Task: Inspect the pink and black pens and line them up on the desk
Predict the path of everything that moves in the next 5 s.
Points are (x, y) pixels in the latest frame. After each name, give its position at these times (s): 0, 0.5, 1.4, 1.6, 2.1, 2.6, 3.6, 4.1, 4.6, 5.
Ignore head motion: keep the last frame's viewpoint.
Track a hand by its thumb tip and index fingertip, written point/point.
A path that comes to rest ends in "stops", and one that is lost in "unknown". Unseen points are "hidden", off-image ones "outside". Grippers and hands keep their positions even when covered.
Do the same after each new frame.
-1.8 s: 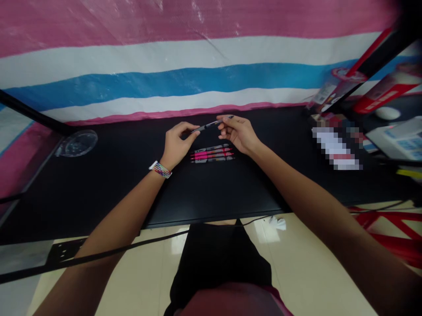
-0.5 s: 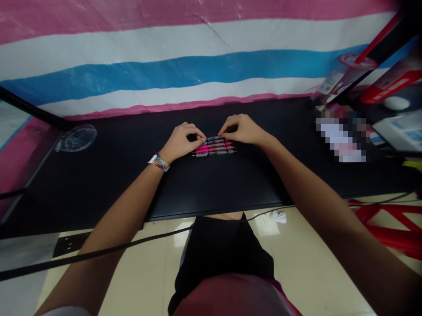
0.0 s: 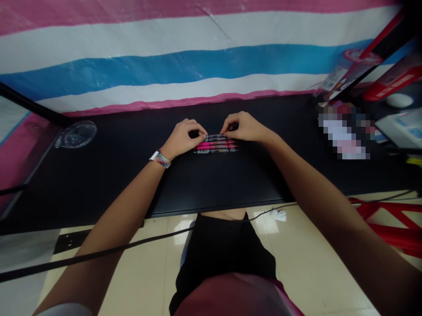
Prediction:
black gel pen: (216, 151) (216, 151) (210, 153) (213, 147) (213, 124) (209, 115) (210, 117) (209, 116) stops
left hand: (205, 136)/(207, 137) (204, 135)/(207, 136) (204, 128)/(207, 130) (207, 127)/(204, 136) (205, 119)/(202, 125) (199, 115)/(197, 113) (199, 116)/(196, 125) (197, 112)/(194, 121) (200, 116)/(194, 117) (193, 112)/(190, 121)
right hand: (227, 136)/(222, 136) (224, 133)/(220, 134) (211, 154)/(206, 157) (209, 150)/(207, 150) (214, 118)/(220, 120) (221, 105)/(228, 109) (219, 112)/(227, 112) (222, 111)/(229, 112) (223, 110)/(230, 111) (228, 110)/(231, 108)

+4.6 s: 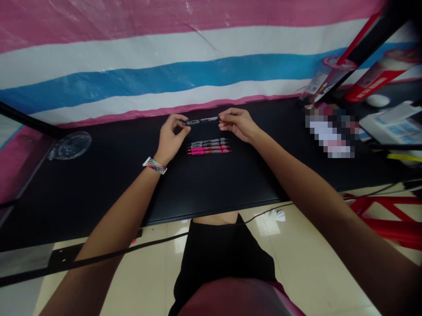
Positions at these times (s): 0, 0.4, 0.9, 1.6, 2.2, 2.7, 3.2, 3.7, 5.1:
left hand: (193, 123)/(188, 124) (186, 119)/(184, 127) (185, 124)/(185, 121) (187, 121)/(187, 132) (195, 126)/(187, 113) (191, 122)/(192, 131) (193, 124)/(193, 124) stops
right hand: (216, 116)/(222, 116) (220, 116)/(223, 114) (223, 113)/(227, 111) (218, 119)/(220, 115) (218, 119)/(219, 116) (218, 120)/(220, 117) (222, 110)/(216, 113) (225, 110)/(218, 111) (221, 101)/(218, 109)

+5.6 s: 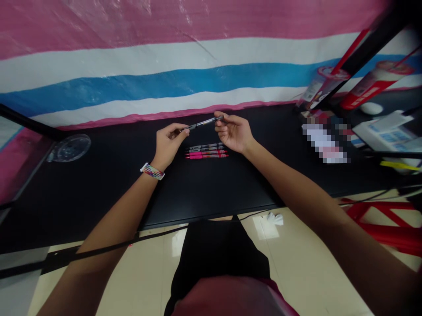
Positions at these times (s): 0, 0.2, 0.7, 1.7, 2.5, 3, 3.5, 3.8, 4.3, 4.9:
black gel pen: (204, 122) (204, 123) (206, 136) (208, 143) (205, 145) stops
pink gel pen: (207, 156) (207, 156) (207, 156) (207, 156) (204, 159) (203, 164) (202, 132) (201, 129) (199, 126) (199, 123)
left hand: (191, 129)/(189, 129) (190, 130)/(188, 130) (192, 140)/(193, 139) (194, 144)/(198, 143) (194, 143)/(197, 144) (195, 136)/(196, 142) (196, 132)/(195, 135) (186, 124)/(188, 140) (189, 126)/(188, 129) (182, 124)/(182, 131)
right hand: (219, 111)/(216, 115) (219, 114)/(212, 119) (220, 137)/(214, 137) (222, 143)/(216, 144) (206, 156)/(211, 159) (206, 164)/(203, 164) (209, 127)/(213, 133) (210, 124)/(213, 124) (212, 124)/(214, 123) (217, 123)/(217, 120)

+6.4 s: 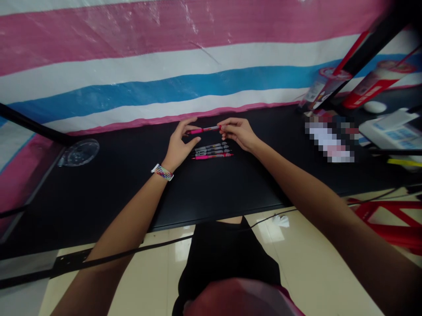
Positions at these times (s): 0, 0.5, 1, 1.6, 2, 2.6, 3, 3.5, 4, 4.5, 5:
pink gel pen: (206, 130) (208, 131) (209, 128) (208, 126) (208, 126) (210, 125) (211, 140) (212, 144) (209, 144) stops
pink gel pen: (213, 156) (213, 156) (213, 156) (213, 156) (213, 156) (213, 156) (213, 156) (213, 156) (208, 162) (209, 141) (210, 133)
left hand: (201, 137)/(197, 122) (199, 132)/(199, 133) (200, 131)/(198, 132) (200, 130)/(199, 131) (200, 130)/(199, 131) (200, 131)/(199, 131) (203, 141)/(203, 141) (203, 144)/(206, 145) (200, 143)/(204, 142) (209, 141)/(207, 148) (197, 128)/(197, 146)
right hand: (220, 128)/(219, 126) (221, 127)/(219, 126) (226, 118)/(213, 122) (227, 116)/(213, 117) (226, 114)/(213, 118) (227, 111)/(212, 120) (218, 139)/(215, 138) (221, 142)/(217, 143) (208, 165)/(210, 164) (208, 145)/(208, 144) (214, 133)/(214, 129)

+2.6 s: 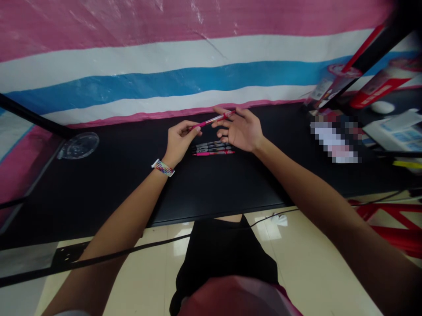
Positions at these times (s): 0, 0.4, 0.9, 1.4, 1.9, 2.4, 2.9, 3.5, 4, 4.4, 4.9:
pink gel pen: (213, 119) (214, 136) (215, 140) (211, 140) stops
pink gel pen: (214, 153) (214, 153) (214, 153) (210, 158) (211, 137) (212, 129) (208, 125) stops
left hand: (202, 127)/(200, 127) (204, 138)/(205, 137) (204, 141)/(208, 141) (201, 139)/(206, 139) (210, 138)/(209, 144) (199, 124)/(198, 142) (201, 125)/(198, 128) (200, 125)/(196, 131) (191, 124)/(190, 126) (193, 123)/(193, 130) (201, 125)/(196, 116)
right hand: (230, 106)/(215, 115) (220, 135)/(217, 135) (223, 139)/(219, 139) (209, 162)/(211, 161) (210, 141)/(210, 140) (217, 129)/(216, 126) (220, 126)/(220, 121) (221, 124)/(221, 120) (225, 120)/(227, 117) (223, 125)/(224, 121) (222, 125)/(222, 122)

